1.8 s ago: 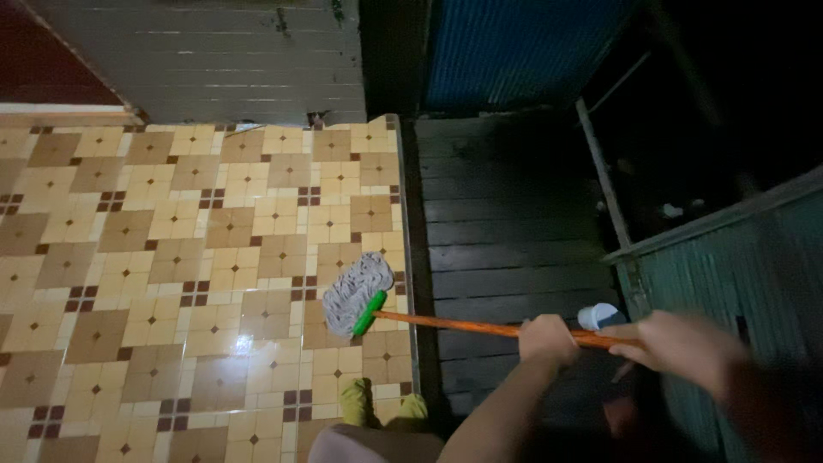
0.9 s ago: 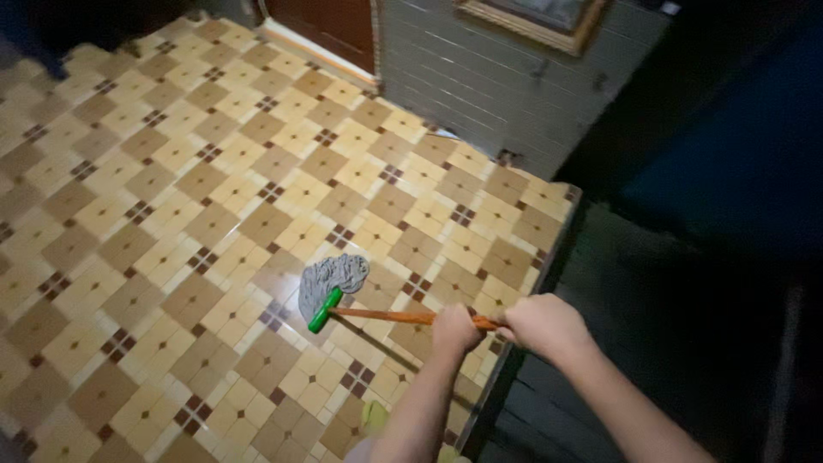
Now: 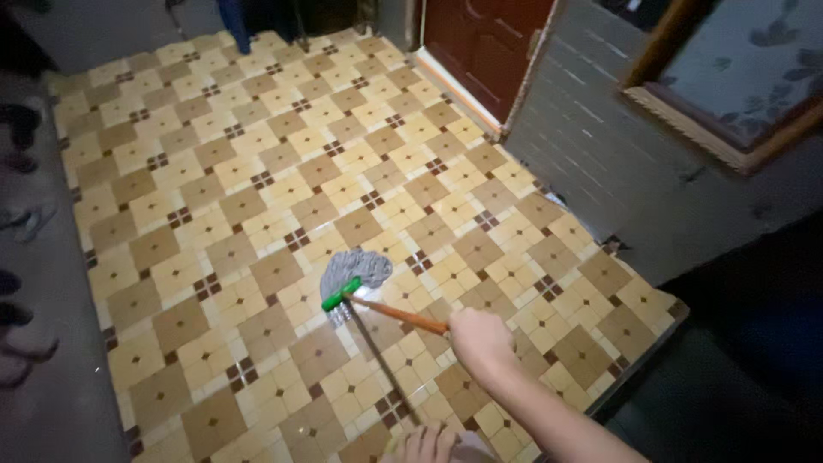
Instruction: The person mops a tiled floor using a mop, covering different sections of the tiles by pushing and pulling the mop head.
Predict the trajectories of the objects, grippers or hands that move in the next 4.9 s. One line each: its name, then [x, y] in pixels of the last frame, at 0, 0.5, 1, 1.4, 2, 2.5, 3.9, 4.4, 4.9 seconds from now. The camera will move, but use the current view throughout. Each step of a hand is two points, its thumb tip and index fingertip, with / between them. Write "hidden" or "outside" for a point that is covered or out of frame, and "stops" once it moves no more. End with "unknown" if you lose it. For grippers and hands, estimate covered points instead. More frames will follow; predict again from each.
string mop with orange handle: [392, 313] [324, 288] [307, 252] [300, 233] [270, 207] [276, 189] [263, 271] [272, 325] [264, 337]
left hand: [450, 432]/[444, 417] [379, 304]/[380, 285] [345, 271]/[343, 265] [351, 236]/[349, 232] [361, 179]/[350, 183] [347, 185]/[348, 179] [328, 326]/[334, 317] [331, 412]/[345, 394] [303, 437]/[321, 422]
right hand: [461, 336]/[463, 338] [376, 299]/[386, 298] [339, 269]/[349, 266] [356, 225]/[362, 222] [328, 121]/[338, 116] [339, 117]/[354, 113] [324, 288]/[300, 308] [303, 385]/[270, 410] [277, 451]/outside

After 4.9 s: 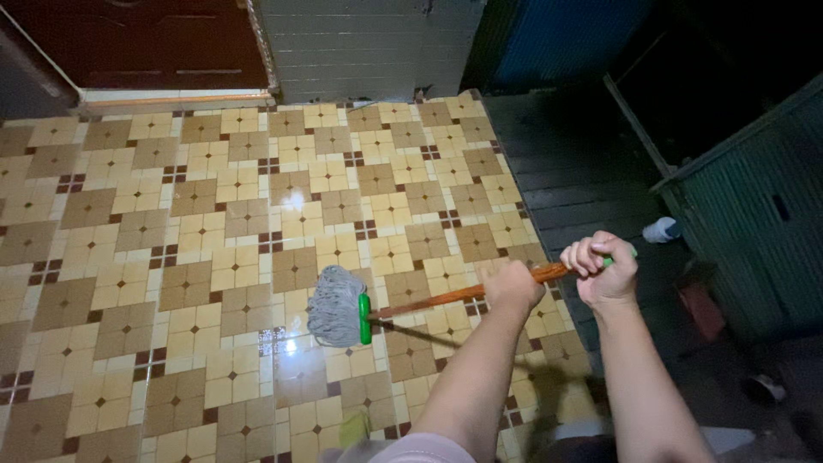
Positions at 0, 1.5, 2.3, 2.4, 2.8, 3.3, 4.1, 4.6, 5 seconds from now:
string mop with orange handle: [444, 298] [462, 318] [488, 352] [481, 352] [430, 351] [337, 390] [360, 406] [475, 424] [483, 422]
left hand: [540, 286]/[524, 279] [545, 312]/[518, 296] [575, 366]/[568, 338] [569, 354]/[550, 336] [503, 330]/[488, 324] [408, 363]/[403, 356] [442, 382]/[427, 373] [551, 403]/[535, 384] [549, 399]/[542, 385]
right hand: [600, 243]/[605, 263] [647, 259]/[650, 289] [720, 293]/[728, 324] [706, 292]/[712, 322] [602, 265]/[611, 285] [484, 304]/[494, 323] [518, 358]/[534, 380] [680, 381]/[701, 422] [706, 396]/[719, 429]

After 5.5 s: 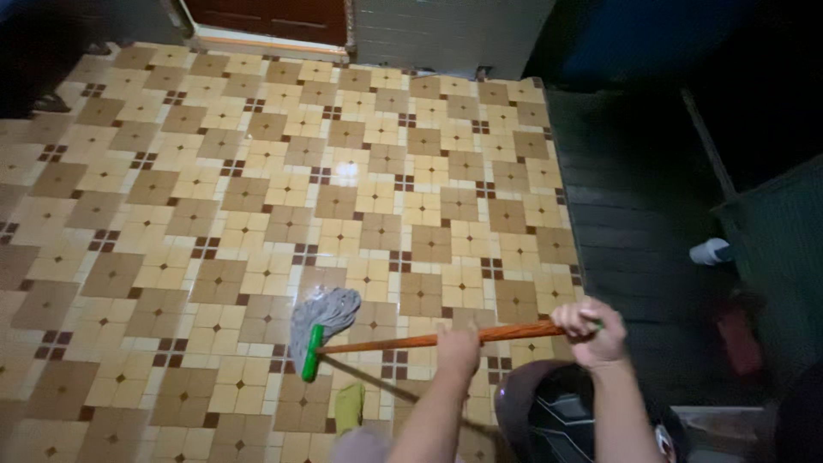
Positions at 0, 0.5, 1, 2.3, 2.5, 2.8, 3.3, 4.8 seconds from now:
string mop with orange handle: [399, 342] [324, 368] [398, 351] [451, 378] [431, 399] [410, 404] [384, 383] [520, 328]
left hand: [476, 343]/[474, 340] [388, 347]/[383, 343] [478, 338]/[465, 338] [542, 380]/[525, 368] [526, 398]/[510, 383] [499, 393]/[487, 383] [457, 352]/[445, 344] [596, 341]/[577, 334]
right hand: [590, 306]/[597, 327] [459, 300]/[472, 317] [575, 286]/[585, 314] [654, 320]/[658, 346] [641, 337]/[644, 366] [603, 335]/[608, 357] [523, 271]/[533, 289] [703, 286]/[713, 325]

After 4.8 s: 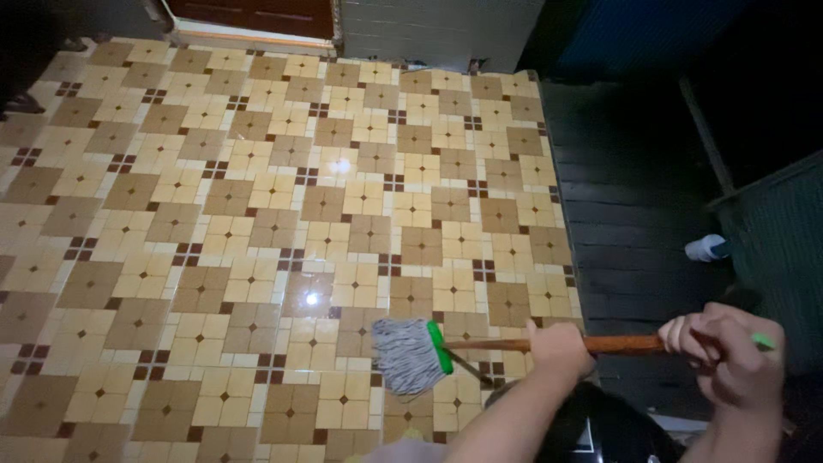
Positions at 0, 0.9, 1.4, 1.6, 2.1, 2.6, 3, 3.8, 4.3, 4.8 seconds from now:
string mop with orange handle: [512, 345] [531, 292] [527, 294] [505, 295] [441, 279] [428, 264] [429, 241] [445, 198] [455, 176] [441, 176]
left hand: [592, 356]/[573, 348] [588, 340]/[578, 321] [608, 338]/[598, 323] [588, 336]/[581, 322] [516, 313]/[511, 303] [489, 291]/[483, 287] [483, 261]/[479, 259] [481, 207]/[470, 206] [483, 172]/[472, 174] [440, 165]/[429, 170]
right hand: [705, 311]/[716, 355] [676, 303]/[671, 336] [761, 319]/[764, 352] [758, 325]/[747, 360] [647, 306]/[640, 331] [602, 263]/[603, 283] [583, 214]/[586, 233] [554, 121]/[555, 139] [537, 111]/[528, 127] [495, 110]/[486, 118]

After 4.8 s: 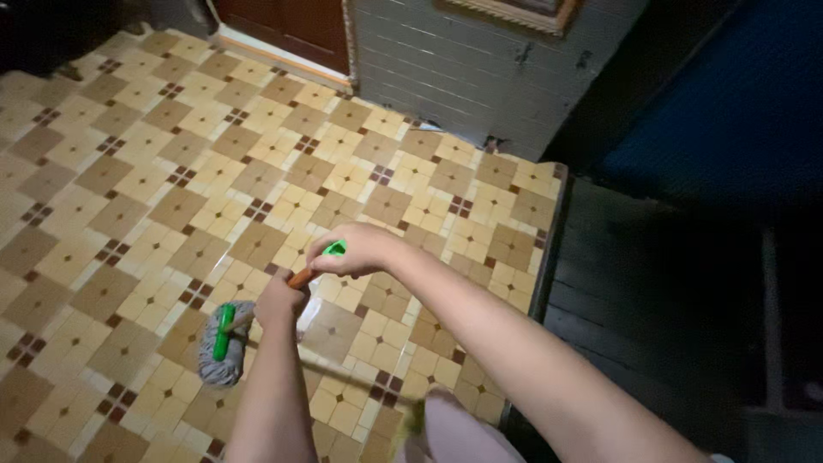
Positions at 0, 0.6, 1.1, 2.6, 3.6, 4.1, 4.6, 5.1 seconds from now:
string mop with orange handle: [252, 315] [265, 316] [321, 370] [332, 457] outside outside outside outside
left hand: [307, 282]/[297, 282] [312, 272]/[293, 274] [341, 306]/[325, 294] [351, 403]/[341, 392] [319, 431]/[294, 422] [377, 443]/[352, 436] [471, 411]/[445, 393] [426, 435]/[404, 436]
right hand: [318, 266]/[316, 267] [333, 272]/[329, 273] [398, 344]/[388, 326] [448, 441]/[434, 438] outside outside [479, 428]/[477, 426] outside

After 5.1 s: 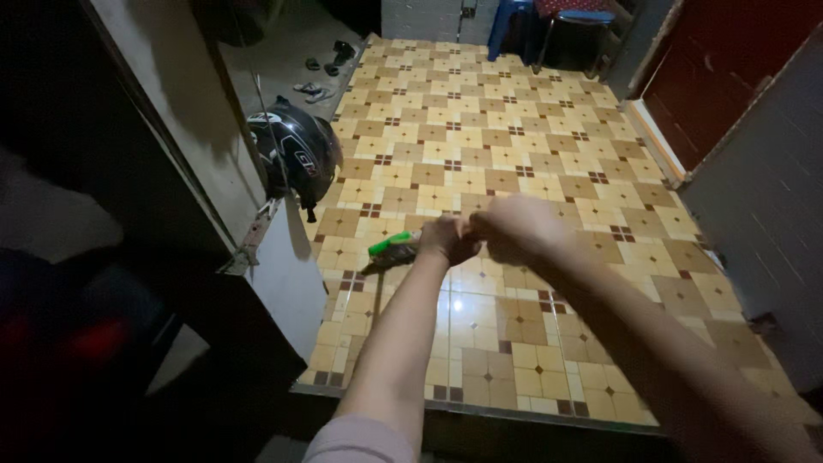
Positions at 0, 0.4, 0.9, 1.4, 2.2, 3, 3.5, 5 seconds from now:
string mop with orange handle: [414, 242] [394, 239] [409, 210] [421, 208] [394, 199] [367, 199] [392, 205] [365, 206]
left hand: [481, 243]/[472, 235] [441, 255]/[438, 250] [464, 218]/[462, 213] [465, 223]/[460, 218] [435, 207]/[430, 214] [401, 224]/[402, 226] [426, 226]/[423, 224] [412, 230]/[407, 224]
right hand: [492, 244]/[490, 244] [456, 253]/[449, 254] [483, 204]/[471, 206] [494, 210]/[484, 214] [448, 202]/[446, 203] [417, 222]/[414, 221] [457, 219]/[452, 217] [432, 212]/[419, 216]

